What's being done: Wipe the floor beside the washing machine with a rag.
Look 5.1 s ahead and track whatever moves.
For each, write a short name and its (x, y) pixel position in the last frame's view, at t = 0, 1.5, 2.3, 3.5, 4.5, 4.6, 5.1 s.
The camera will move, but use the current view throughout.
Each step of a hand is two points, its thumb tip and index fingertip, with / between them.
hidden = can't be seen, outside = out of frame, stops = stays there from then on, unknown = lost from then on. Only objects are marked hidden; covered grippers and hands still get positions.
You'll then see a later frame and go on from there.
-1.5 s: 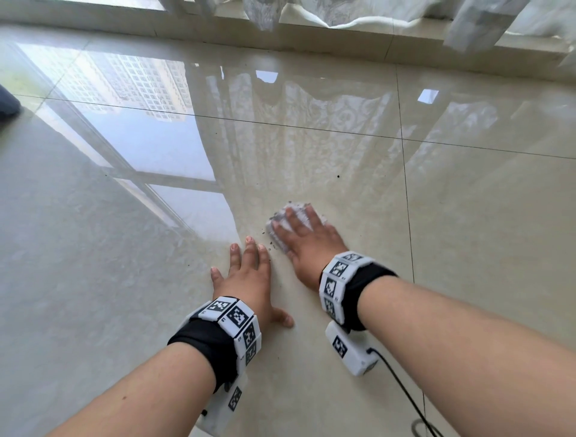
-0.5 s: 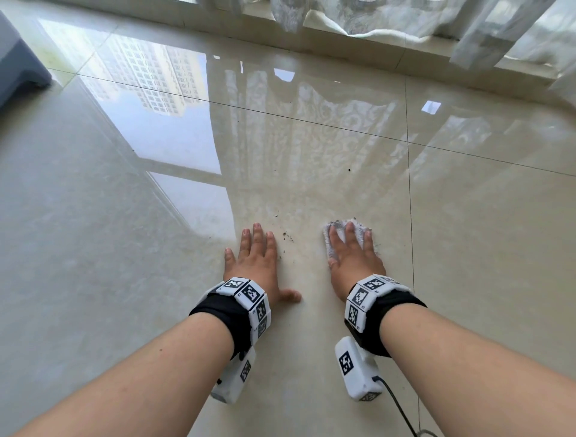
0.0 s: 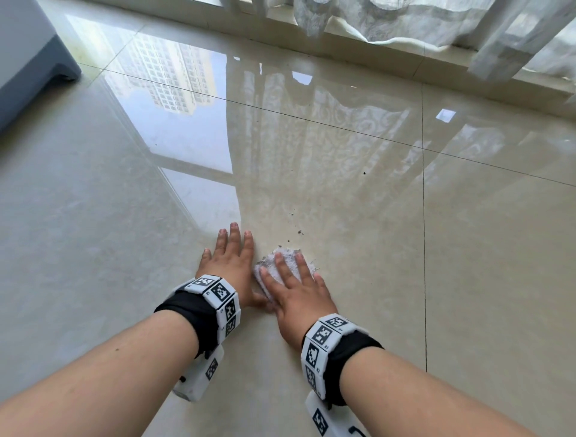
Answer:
small white rag: (284, 271) (308, 238) (338, 205) (348, 194) (413, 201) (417, 194) (397, 166)
left hand: (272, 302)/(245, 226) (291, 295)/(265, 216) (298, 299)/(273, 215) (294, 300)/(269, 217) (278, 296)/(254, 217) (280, 292)/(256, 213) (295, 299)/(270, 214)
right hand: (274, 295)/(259, 261) (297, 258)/(290, 224) (327, 222)/(323, 189) (337, 205)/(333, 176) (404, 209)/(411, 185) (408, 202)/(415, 177) (385, 177)/(385, 151)

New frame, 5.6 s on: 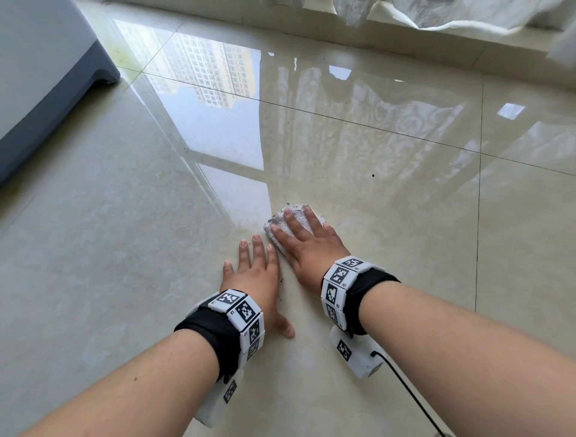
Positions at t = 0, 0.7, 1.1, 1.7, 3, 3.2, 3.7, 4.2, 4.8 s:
small white rag: (293, 227) (419, 180) (328, 204) (318, 241) (269, 285) (308, 281) (299, 277) (286, 282) (273, 305)
left hand: (288, 332)/(267, 241) (303, 342)/(280, 246) (300, 355)/(278, 255) (284, 356)/(260, 259) (251, 358)/(219, 265) (255, 352)/(220, 264) (256, 333)/(223, 257) (234, 337)/(198, 260) (227, 378)/(196, 295)
right hand: (287, 247)/(272, 220) (407, 194)/(409, 165) (322, 222)/(306, 190) (311, 260)/(301, 227) (266, 307)/(253, 270) (299, 304)/(293, 266) (285, 298)/(281, 261) (281, 303)/(275, 265) (257, 333)/(246, 296)

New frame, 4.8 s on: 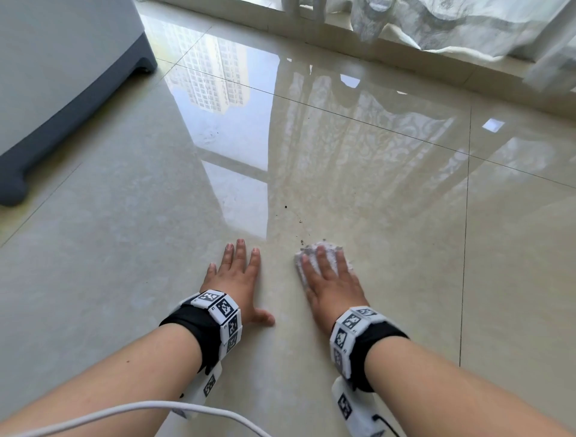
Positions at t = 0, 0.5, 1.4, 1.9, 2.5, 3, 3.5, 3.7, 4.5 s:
small white rag: (321, 262) (348, 265) (278, 285) (345, 234) (285, 260) (352, 235) (294, 264) (297, 267) (393, 211)
left hand: (274, 318)/(253, 244) (264, 334)/(240, 258) (262, 358)/(236, 273) (272, 336)/(246, 254) (265, 307)/(235, 240) (263, 292)/(220, 238) (267, 295)/(230, 233) (271, 298)/(233, 235) (292, 302)/(252, 235)
right hand: (305, 284)/(298, 250) (335, 282)/(334, 247) (274, 306)/(259, 274) (330, 252)/(327, 220) (276, 282)/(264, 249) (338, 249)/(335, 222) (289, 283)/(272, 254) (291, 283)/(279, 256) (377, 225)/(376, 197)

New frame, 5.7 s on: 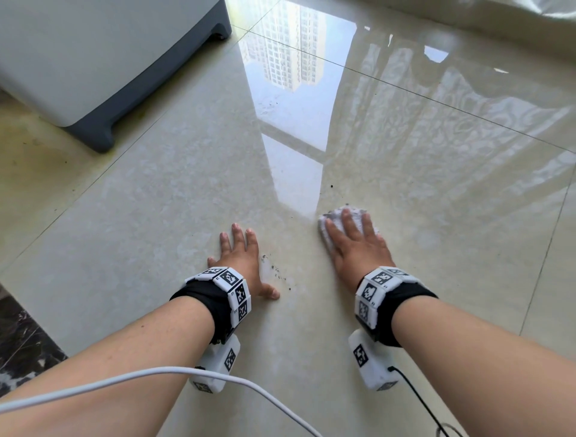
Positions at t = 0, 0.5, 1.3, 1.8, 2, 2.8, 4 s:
small white rag: (345, 227) (348, 238) (281, 277) (326, 253) (310, 257) (240, 293) (262, 262)
left hand: (277, 295)/(247, 228) (252, 323)/(213, 259) (229, 329)/(183, 268) (214, 322)/(168, 266) (206, 322)/(159, 269) (196, 314)/(154, 263) (202, 345)/(156, 287)
right hand: (333, 240)/(325, 214) (330, 252)/(326, 226) (277, 296)/(259, 271) (315, 270)/(311, 240) (298, 274)/(293, 244) (240, 316)/(215, 292) (260, 277)/(240, 252)

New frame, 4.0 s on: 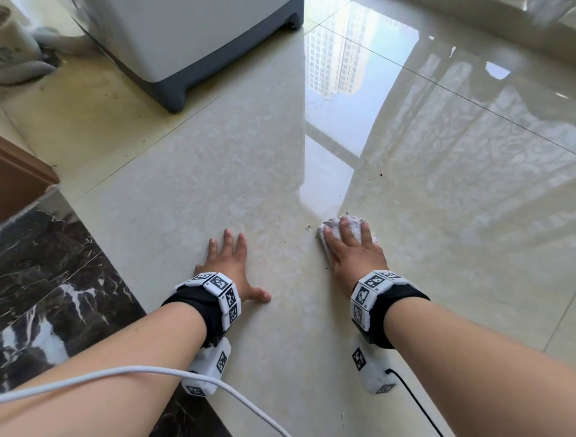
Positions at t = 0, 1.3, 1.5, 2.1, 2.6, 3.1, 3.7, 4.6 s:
small white rag: (344, 237) (416, 235) (398, 238) (372, 262) (485, 253) (402, 274) (380, 267) (366, 291)
left hand: (269, 295)/(239, 231) (307, 312)/(287, 231) (315, 315)/(296, 232) (333, 313)/(316, 228) (319, 304)/(302, 221) (312, 297)/(293, 219) (313, 280)/(313, 207) (285, 260)/(309, 199)
right hand: (338, 251)/(323, 221) (397, 242)/(394, 218) (384, 254)/(373, 220) (371, 285)/(356, 245) (460, 258)/(462, 233) (387, 293)/(372, 255) (369, 278)/(363, 245) (346, 295)/(354, 266)

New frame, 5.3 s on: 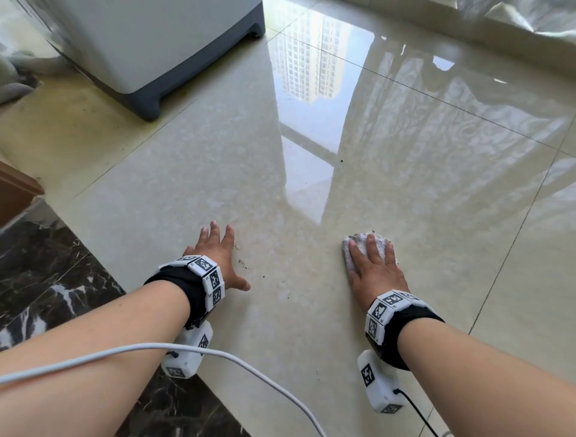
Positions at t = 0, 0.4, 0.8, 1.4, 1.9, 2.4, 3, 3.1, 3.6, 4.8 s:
small white rag: (367, 253) (350, 239) (341, 202) (343, 175) (333, 196) (324, 211) (319, 209) (315, 205) (317, 175) (310, 154)
left hand: (247, 283)/(225, 221) (226, 268)/(196, 208) (231, 266)/(192, 210) (258, 256)/(216, 198) (264, 258)/(236, 204) (264, 257)/(247, 214) (254, 248)/(230, 208) (249, 250)/(220, 208) (246, 255)/(200, 210) (263, 243)/(214, 200)
right hand: (351, 262)/(349, 237) (336, 249)/(333, 225) (330, 212)/(324, 188) (333, 191)/(328, 166) (325, 212)/(317, 188) (315, 226)/(308, 202) (307, 221)/(306, 199) (303, 217)/(302, 195) (306, 187)/(306, 165) (305, 162)/(302, 142)

